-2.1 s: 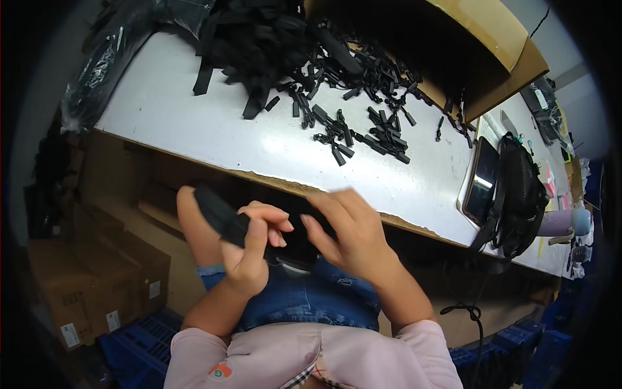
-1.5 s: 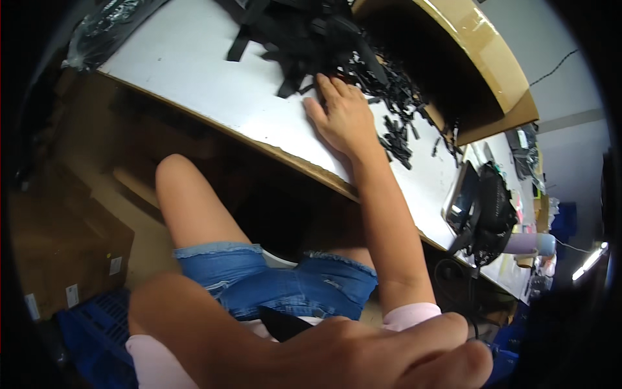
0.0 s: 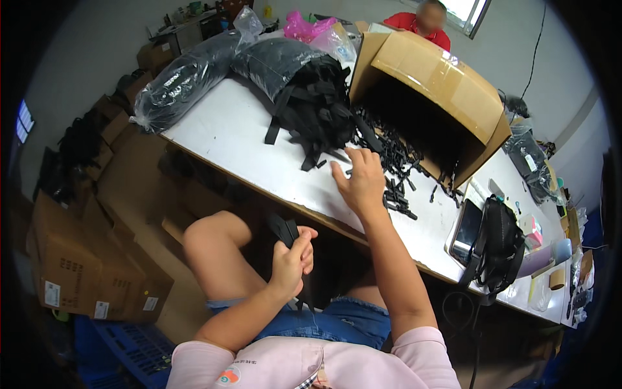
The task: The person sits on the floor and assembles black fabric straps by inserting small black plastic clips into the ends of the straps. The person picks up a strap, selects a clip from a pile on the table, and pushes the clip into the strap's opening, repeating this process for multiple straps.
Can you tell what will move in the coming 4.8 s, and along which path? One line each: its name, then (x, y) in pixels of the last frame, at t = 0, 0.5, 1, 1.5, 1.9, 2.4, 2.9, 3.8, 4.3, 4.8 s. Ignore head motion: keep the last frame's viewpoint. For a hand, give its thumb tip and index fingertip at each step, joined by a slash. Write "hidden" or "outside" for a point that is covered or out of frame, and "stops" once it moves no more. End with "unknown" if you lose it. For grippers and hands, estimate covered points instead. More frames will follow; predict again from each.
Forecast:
bundle of black fabric straps: (288, 236) (281, 226) (340, 177) (347, 180) (350, 186) (343, 194) (341, 193) (356, 224) (325, 212) (340, 228)
left hand: (307, 231)/(313, 235) (298, 221)/(305, 226) (334, 149)/(347, 164) (353, 164)/(358, 163) (349, 161)/(355, 161) (337, 165)/(345, 165) (352, 200)/(363, 202) (360, 250)/(368, 249) (345, 225)/(352, 225) (359, 252)/(358, 242)
right hand: (333, 165)/(349, 149) (350, 137)/(349, 119) (372, 179)/(372, 156) (353, 212)/(379, 173) (372, 225)/(378, 196) (399, 252)/(395, 227) (360, 228)/(369, 202) (389, 212)/(383, 217) (461, 233)/(462, 234) (369, 233)/(380, 206)

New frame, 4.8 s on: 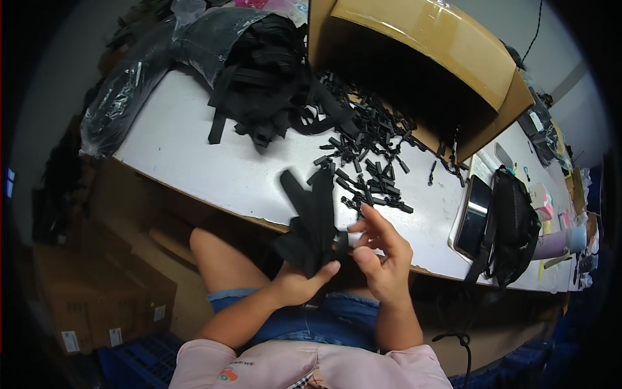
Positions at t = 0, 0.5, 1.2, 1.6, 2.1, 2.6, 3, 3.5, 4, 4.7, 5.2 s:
bundle of black fabric straps: (313, 238) (303, 242) (316, 257) (264, 228) (228, 230) (302, 219) (296, 219) (321, 256) (322, 267) (339, 283) (306, 257)
left hand: (339, 268)/(338, 253) (324, 262)/(328, 259) (334, 283)/(339, 268) (279, 236)/(281, 217) (235, 219)/(239, 209) (287, 168)/(311, 174) (326, 231)/(323, 204) (339, 275)/(336, 245) (320, 282)/(340, 258) (334, 310)/(332, 309) (320, 279)/(320, 266)
right hand: (347, 251)/(361, 208) (452, 281)/(433, 266) (324, 276)/(339, 216) (287, 289)/(288, 254) (282, 127)/(284, 98) (347, 207)/(327, 199) (337, 291)/(347, 257) (343, 258)/(336, 254) (334, 285)/(328, 280) (342, 268)/(340, 253) (468, 293)/(460, 282)

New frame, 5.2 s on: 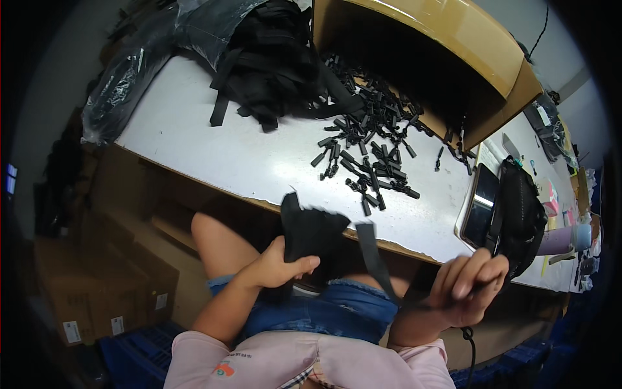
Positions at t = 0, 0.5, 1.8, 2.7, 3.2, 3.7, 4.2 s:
bundle of black fabric straps: (307, 241) (324, 258) (317, 248) (261, 233) (263, 236) (294, 222) (268, 236)
left hand: (322, 265)/(322, 251) (333, 282)/(344, 268) (333, 269)/(337, 260) (242, 188)/(249, 178) (236, 187)/(241, 177) (299, 244)/(324, 229) (254, 191)/(266, 187)
right hand: (476, 280)/(468, 268) (351, 245)/(361, 226) (325, 260)/(328, 210) (319, 271)/(311, 240) (330, 260)/(324, 247) (362, 321)/(360, 314) (328, 266)/(324, 239)

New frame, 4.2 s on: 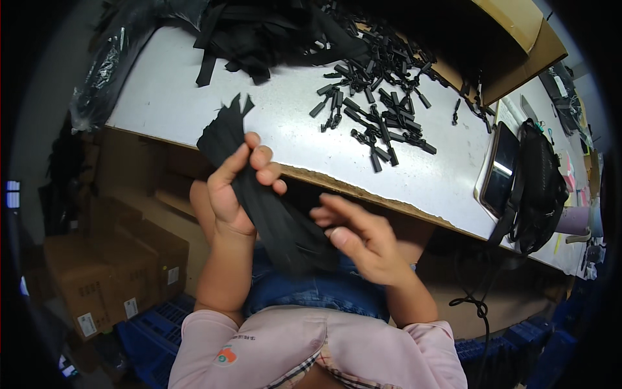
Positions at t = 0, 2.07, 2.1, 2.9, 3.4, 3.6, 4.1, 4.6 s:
bundle of black fabric straps: (260, 199) (249, 144) (249, 146) (296, 201) (323, 212) (312, 212) (297, 234) (289, 202)
pile of black plastic clips: (381, 80) (381, 80) (381, 80) (374, 96) (380, 98) stops
black plastic clip: hidden hidden hidden hidden (371, 205) (351, 220) (333, 227) hidden
left hand: (242, 149)/(254, 142) (254, 169)/(282, 166) (253, 169)/(281, 166) (317, 211)/(331, 211) (347, 228)/(353, 224) (342, 230)/(342, 222) (329, 233)/(328, 225) (317, 210)/(319, 200)
right hand: (332, 232)/(327, 200) (415, 25)/(438, 15) (415, 26)/(438, 17) (409, 85)/(422, 52) (374, 208)/(384, 187) (355, 218)/(357, 215) (335, 231)/(335, 228) (355, 159)/(360, 157)

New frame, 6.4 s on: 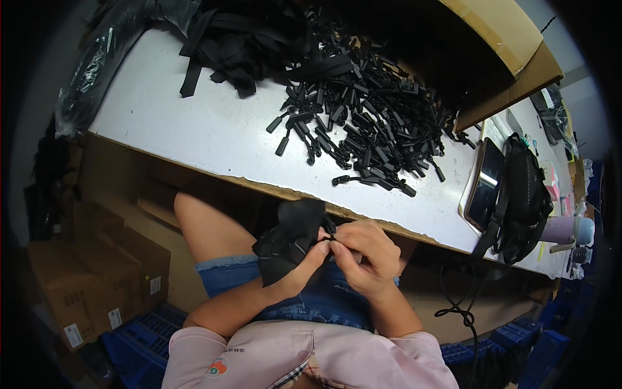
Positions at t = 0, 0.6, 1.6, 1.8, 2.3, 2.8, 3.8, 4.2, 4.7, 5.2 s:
bundle of black fabric straps: (294, 243) (294, 238) (298, 238) (297, 242) (308, 250) (297, 253) (288, 239) (271, 245) (286, 222) (300, 230)
black plastic clip: (330, 231) (335, 245) (332, 240) (331, 243) (332, 250) (335, 257) (324, 248) (317, 250) hidden hidden
black plastic clip: (348, 180) (348, 180) (348, 180) (348, 180) (348, 180) (348, 180) (348, 180) (348, 180) (363, 188) (333, 222)
left hand: (325, 246)/(330, 236) (323, 249)/(329, 226) (321, 247)/(330, 217) (324, 251)/(332, 223) (328, 253)/(334, 231) (324, 255)/(325, 249) (318, 256)/(316, 243) (303, 240)/(306, 237) (312, 230)/(312, 218) (327, 234)/(328, 221)
right hand: (335, 241)/(343, 237) (338, 251)/(342, 248) (337, 244)/(337, 243) (335, 247)/(333, 248) (339, 249)/(335, 247) (332, 260)/(338, 252) (329, 253)/(327, 251) (321, 234)/(323, 228) (354, 204)/(359, 200) (341, 233)/(338, 224)

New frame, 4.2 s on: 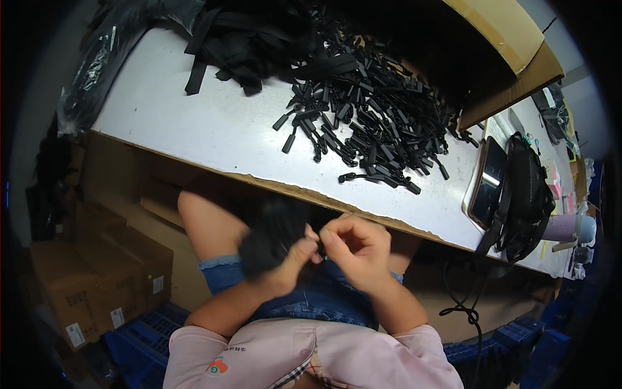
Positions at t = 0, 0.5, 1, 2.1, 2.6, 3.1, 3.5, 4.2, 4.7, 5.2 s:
bundle of black fabric straps: (276, 243) (290, 220) (305, 227) (302, 235) (302, 240) (290, 217) (281, 235) (277, 219) (301, 237) (304, 230)
black plastic clip: (354, 177) (367, 185) (338, 219) (336, 237) (335, 243) (329, 241) (323, 240) hidden hidden hidden
black plastic clip: hidden hidden hidden hidden hidden hidden hidden (350, 159) (335, 231) (330, 235)
left hand: (308, 238)/(311, 235) (316, 228)/(316, 216) (331, 231)/(332, 219) (327, 244)/(333, 224) (324, 243)/(331, 228) (313, 232)/(315, 217) (316, 250)/(315, 227) (308, 226)/(308, 214) (331, 237)/(336, 221) (328, 239)/(335, 218)
right hand: (325, 232)/(328, 226) (358, 201)/(363, 197) (346, 231)/(343, 221) (340, 241)/(343, 239) (335, 248)/(337, 242) (319, 253)/(325, 239) (326, 246)/(328, 242) (355, 171)/(361, 165) (341, 232)/(343, 225) (334, 235)/(339, 231)

